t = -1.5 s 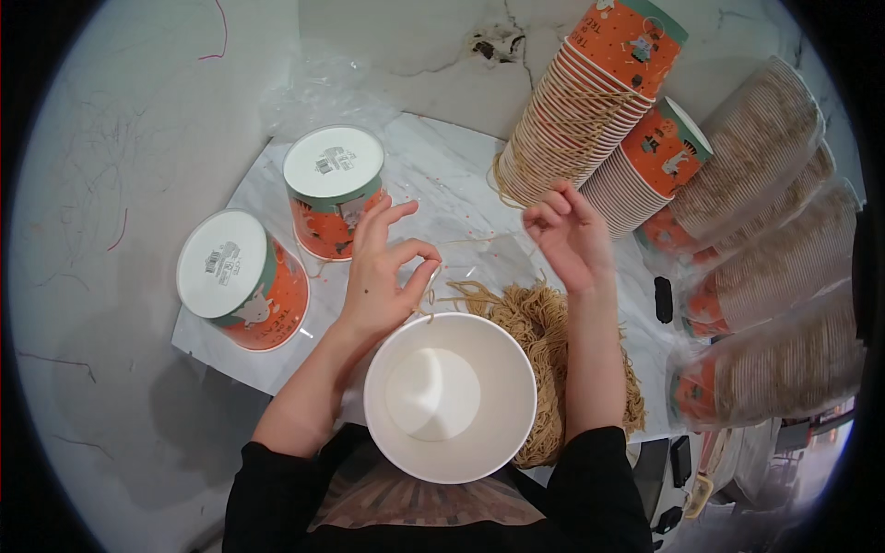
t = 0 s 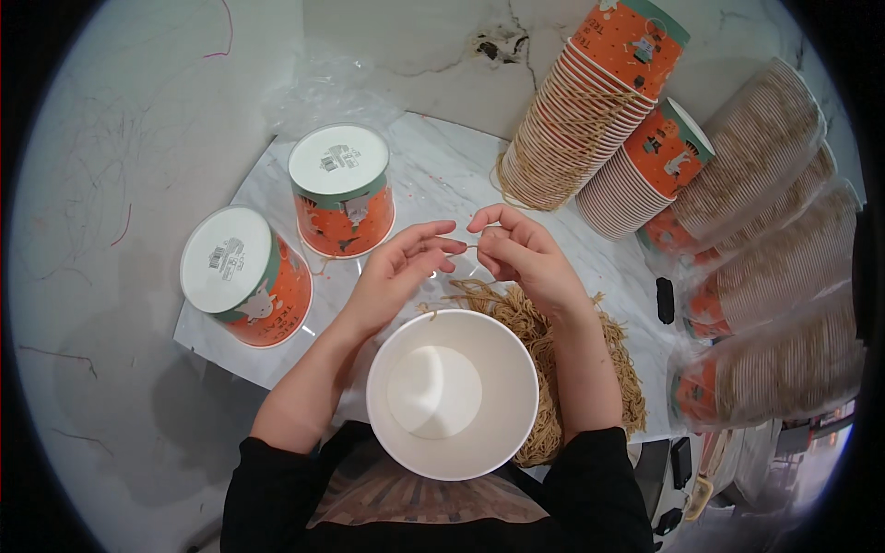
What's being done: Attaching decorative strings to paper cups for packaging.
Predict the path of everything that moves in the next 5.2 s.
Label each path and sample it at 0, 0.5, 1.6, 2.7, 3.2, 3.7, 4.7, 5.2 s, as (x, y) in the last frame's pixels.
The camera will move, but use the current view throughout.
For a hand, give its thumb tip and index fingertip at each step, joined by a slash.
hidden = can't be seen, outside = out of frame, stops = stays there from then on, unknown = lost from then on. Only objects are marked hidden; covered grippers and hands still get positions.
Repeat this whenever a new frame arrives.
orange paper cup with white interior: (452, 394) (452, 394) (442, 386) (442, 299) (454, 295) (455, 291) (469, 297) (467, 303)
tan twine string: (467, 247) (446, 272) (528, 263) (465, 254) (475, 253) (482, 248) (477, 250) (470, 253)
left hand: (445, 263)/(452, 224) (442, 257)/(446, 262) (432, 481)/(472, 454) (423, 338)/(396, 275) (423, 335)/(402, 284) (405, 324)/(408, 314) (401, 311)/(414, 286) (413, 310)/(420, 295)
right hand: (485, 237)/(474, 231) (467, 263)/(465, 260) (542, 205)/(538, 203) (459, 347)/(461, 326) (450, 350)/(453, 324) (466, 320)/(467, 308) stops

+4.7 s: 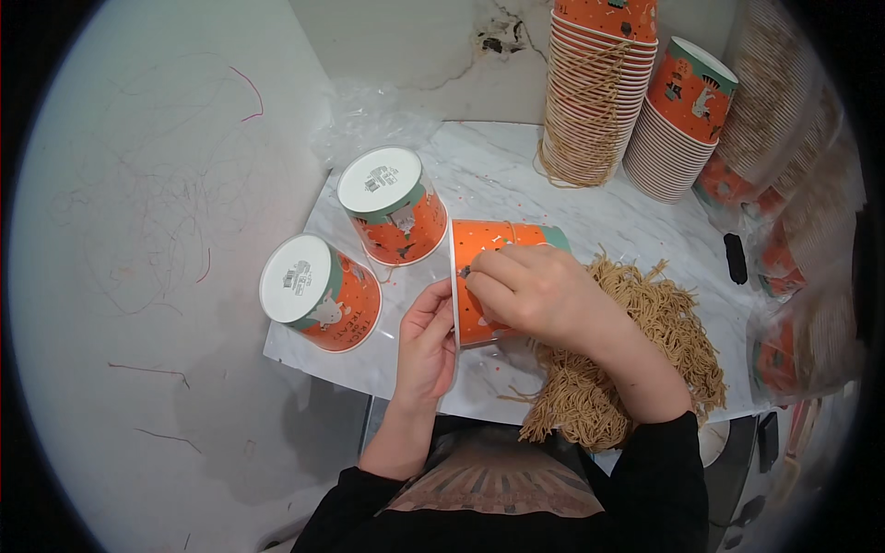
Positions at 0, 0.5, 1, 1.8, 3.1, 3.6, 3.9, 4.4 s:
orange paper cup with white interior: (503, 279) (500, 284) (508, 361) (541, 356) (522, 335) (522, 335) (522, 335) (520, 354)
tan twine string: (507, 235) (502, 238) (500, 263) (497, 264) (451, 326) (459, 318) (462, 325) (449, 333)
left hand: (450, 302)/(460, 278) (461, 299)/(467, 286) (483, 277)/(482, 267) (483, 266)/(484, 241) (471, 255)/(472, 244) (489, 250)/(489, 237) (489, 260)/(498, 243) (474, 262)/(484, 258)
right hand: (494, 300)/(495, 289) (500, 301)/(498, 288) (528, 269)/(522, 257) (525, 277)/(525, 269) (517, 236)/(511, 234) (509, 250)/(505, 236) (514, 256)/(513, 243) (510, 273)/(512, 260)

